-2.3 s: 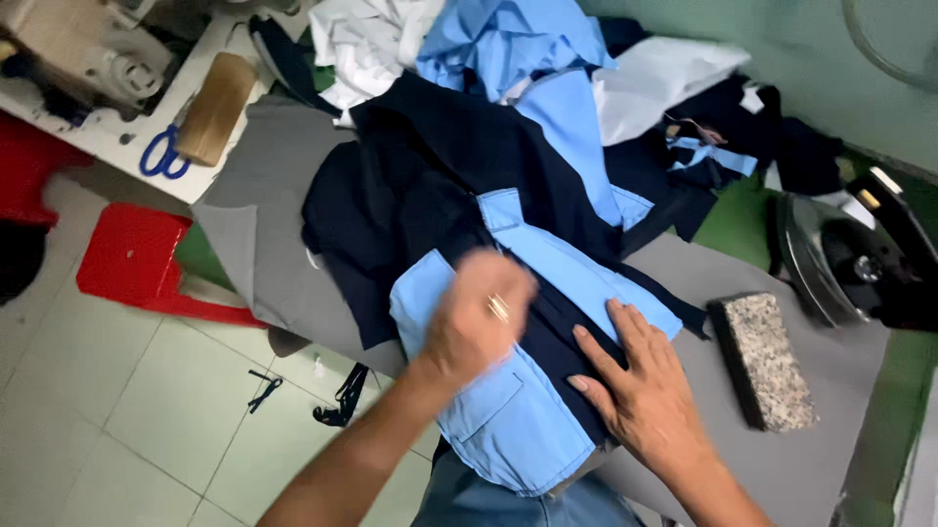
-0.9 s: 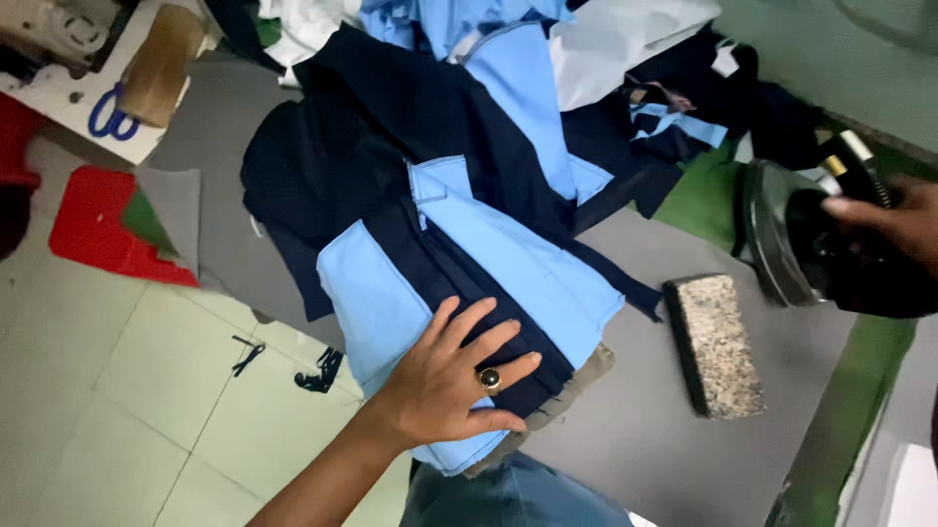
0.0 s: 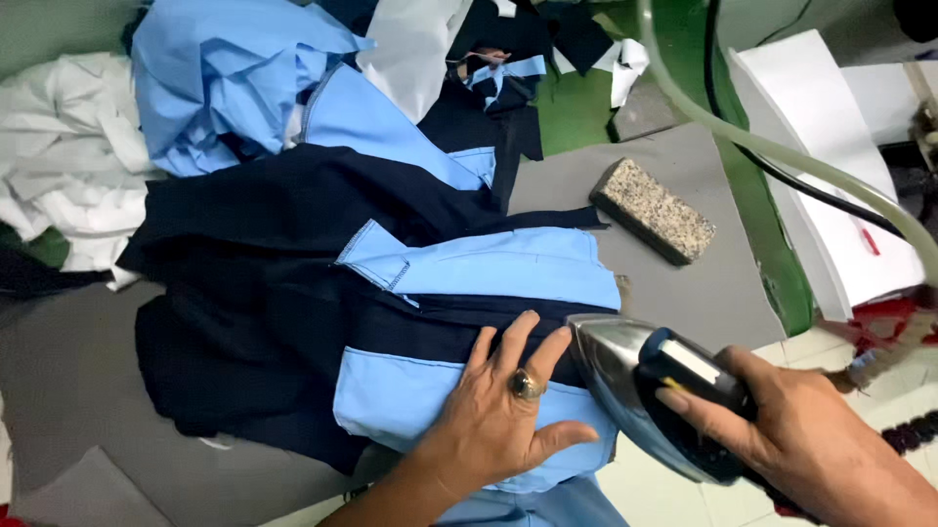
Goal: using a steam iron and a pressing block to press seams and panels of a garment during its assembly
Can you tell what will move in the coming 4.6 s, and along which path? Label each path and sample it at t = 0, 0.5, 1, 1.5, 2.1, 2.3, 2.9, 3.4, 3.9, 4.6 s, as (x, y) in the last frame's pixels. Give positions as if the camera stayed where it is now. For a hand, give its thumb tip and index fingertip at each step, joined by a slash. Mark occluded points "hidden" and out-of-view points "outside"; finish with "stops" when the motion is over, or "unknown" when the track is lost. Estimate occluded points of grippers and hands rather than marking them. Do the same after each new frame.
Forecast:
steam iron: (667, 395) (568, 362) (548, 356) (662, 375) (689, 379) (696, 395) (566, 400) (467, 373) (475, 373) (480, 358)
navy and light blue garment: (388, 307) (352, 317) (346, 316) (367, 318) (363, 319) (360, 317) (341, 324) (325, 318) (333, 313) (323, 316)
left hand: (591, 441)/(567, 336) (475, 393)/(437, 327) (420, 357)/(407, 320) (443, 355)/(418, 320) (449, 383)/(431, 325) (449, 380)/(436, 325) (439, 388)/(413, 345) (399, 278)/(396, 263) (409, 254)/(407, 260) (249, 305)/(253, 306)
right hand: (677, 402)/(727, 407) (577, 377)/(635, 364) (548, 377)/(597, 341) (661, 380)/(701, 355) (739, 419)/(711, 377) (719, 388)/(755, 387) (606, 397)/(649, 354) (499, 358)/(565, 346) (503, 360)/(569, 348) (513, 351)/(561, 319)

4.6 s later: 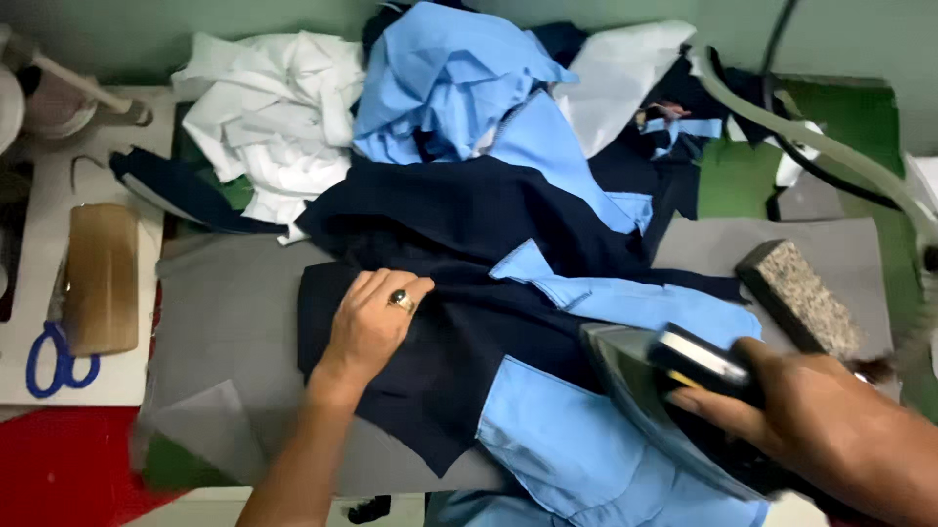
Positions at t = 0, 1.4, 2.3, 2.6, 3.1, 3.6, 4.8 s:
steam iron: (689, 403) (717, 432) (575, 326) (540, 311) (573, 317) (731, 358) (780, 389)
navy and light blue garment: (498, 315) (494, 320) (479, 312) (483, 343) (534, 357) (554, 363) (538, 362)
left hand: (426, 285)/(430, 287) (519, 348)/(543, 328) (480, 356)/(497, 337) (614, 503)/(610, 499) (801, 486)/(769, 399) (807, 492)/(781, 436) (629, 411)/(565, 397)
right hand: (678, 400)/(730, 382) (725, 421)/(766, 381) (536, 299)/(606, 297) (470, 285)/(534, 278) (482, 319)/(542, 289) (660, 357)/(703, 307) (743, 370)/(787, 341)

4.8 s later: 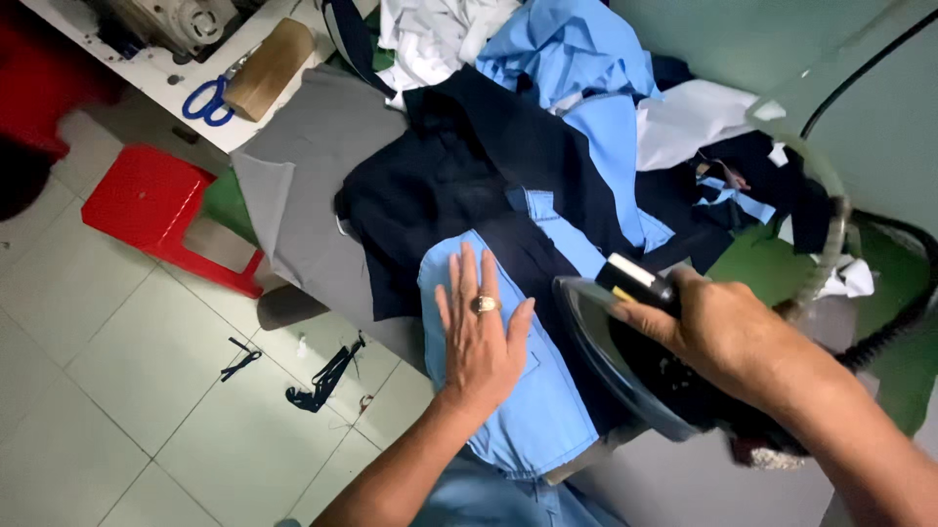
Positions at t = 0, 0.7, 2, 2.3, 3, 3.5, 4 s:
steam iron: (645, 348) (615, 262) (614, 298) (638, 338) (680, 406) (704, 456) (711, 459)
navy and light blue garment: (491, 256) (491, 256) (515, 256) (524, 261) (522, 267) (522, 267) (519, 257)
left hand: (526, 309)/(487, 260) (515, 302)/(461, 260) (636, 487)/(633, 438) (636, 507)/(633, 453) (564, 372)/(526, 309) (566, 368)/(555, 313) (582, 509)/(588, 472)
right hand: (622, 309)/(675, 321) (575, 204)/(639, 219) (556, 240)/(621, 264) (590, 285)/(647, 294) (658, 372)/(709, 379) (696, 445)/(743, 443) (708, 469)/(762, 458)

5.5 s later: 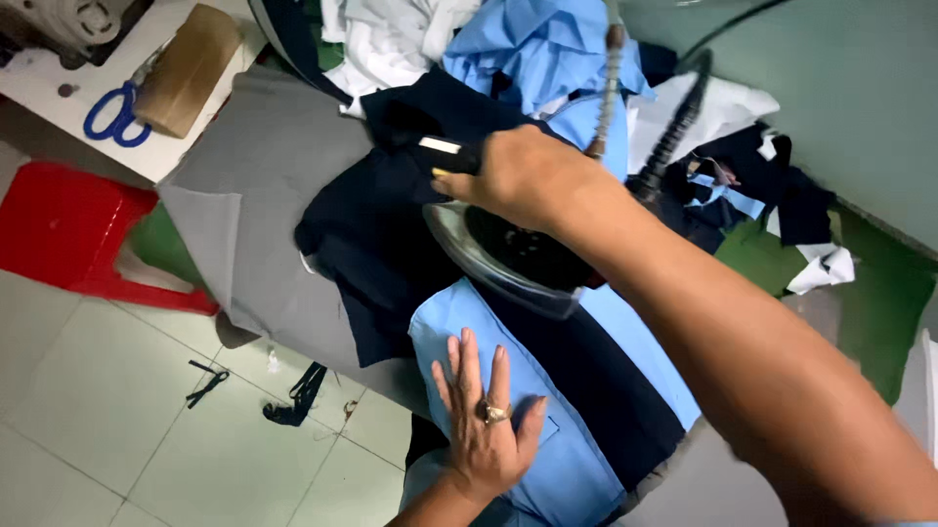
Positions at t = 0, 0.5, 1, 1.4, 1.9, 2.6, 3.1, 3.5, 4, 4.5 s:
steam iron: (506, 237) (612, 316) (670, 419) (697, 465) (719, 506) (860, 331) (842, 324) stops
speckled stone pressing block: outside outside outside outside outside outside outside (827, 482) (599, 413) (447, 218)
left hand: (543, 406)/(500, 350) (579, 437)/(537, 381) (585, 453)/(542, 391) (587, 457)/(546, 393) (578, 461)/(536, 381) (603, 441)/(558, 364) (618, 461)/(568, 375) (576, 406)/(540, 343) (513, 290)/(499, 232) (451, 276)/(429, 230)
right hand: (438, 182)/(519, 197) (532, 255)/(613, 280) (618, 359)/(679, 363) (657, 433)/(708, 421) (694, 517)/(737, 492) (862, 288)/(880, 311) (780, 348)/(812, 329) (722, 402)/(765, 349) (577, 412)/(596, 338) (468, 266)/(485, 204)

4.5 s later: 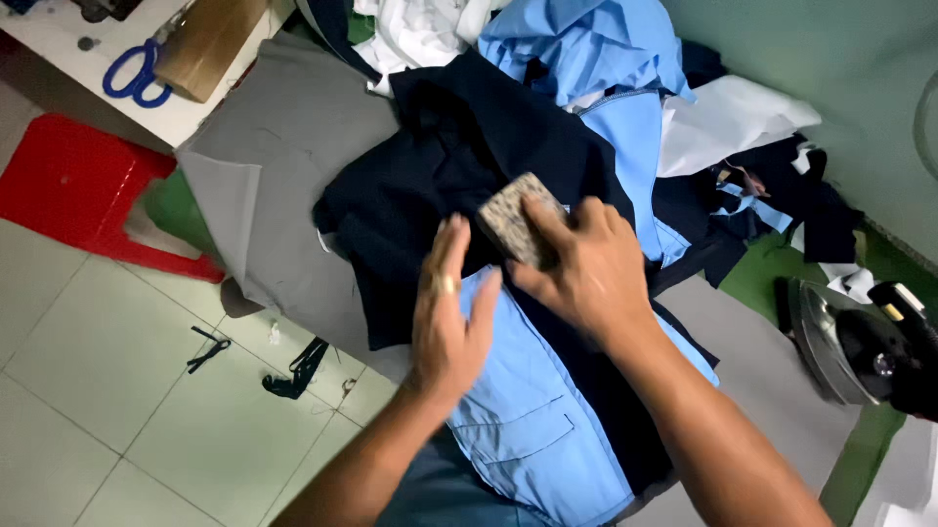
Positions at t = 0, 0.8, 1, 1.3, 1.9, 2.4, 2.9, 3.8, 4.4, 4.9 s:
speckled stone pressing block: (531, 228) (719, 262) (761, 373) (767, 367) (766, 378) stops
navy and light blue garment: (506, 285) (506, 285) (506, 285) (506, 285) (543, 357) (568, 343) (551, 322) (528, 308) (538, 299) (541, 302)
left hand: (496, 277)/(476, 228) outside/(634, 458) outside/(636, 466) (528, 491)/(577, 476) outside outside (603, 351)/(591, 367) (393, 184)/(396, 179) (457, 216)/(463, 217) (426, 212)/(431, 208)
right hand: (508, 267)/(530, 203) (682, 266)/(709, 210) (731, 349)/(761, 304) (711, 377)/(743, 321) (722, 479)/(720, 433) (777, 395)/(778, 372) (617, 439)/(637, 411) (574, 430)/(601, 372) stops

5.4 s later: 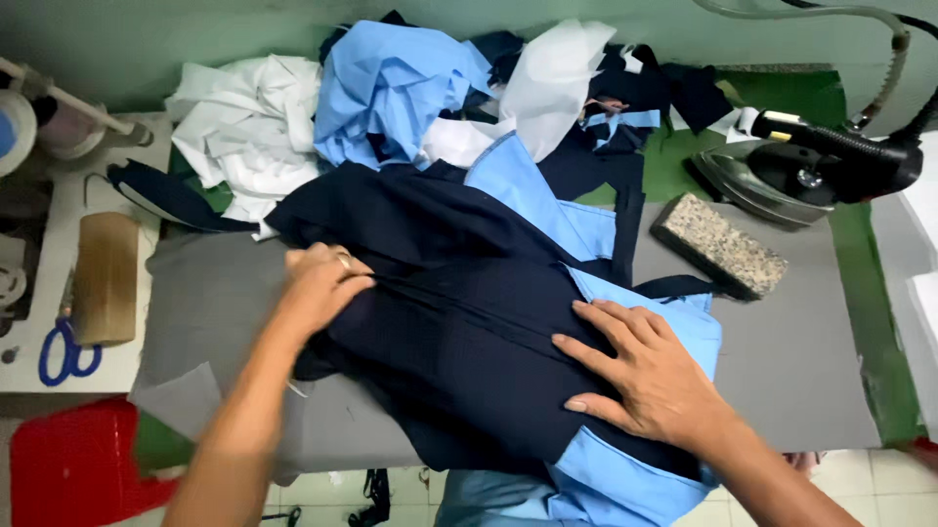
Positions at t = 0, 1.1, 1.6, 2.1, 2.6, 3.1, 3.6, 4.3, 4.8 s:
steam iron: (780, 176) hidden (774, 441) (691, 410) (574, 363) (498, 327) (498, 324) (490, 329) (484, 326)
navy and light blue garment: (476, 315) (480, 329) (480, 329) (480, 329) (470, 320) (457, 326) (463, 321) (423, 322) (428, 322)
left hand: (381, 290)/(383, 286) (637, 420)/(605, 362) (623, 472)/(611, 392) (535, 428)/(532, 357) (417, 324)/(433, 297) (339, 293)/(357, 268) (316, 292)/(345, 273) (199, 292)/(207, 285) (346, 276)/(361, 272)

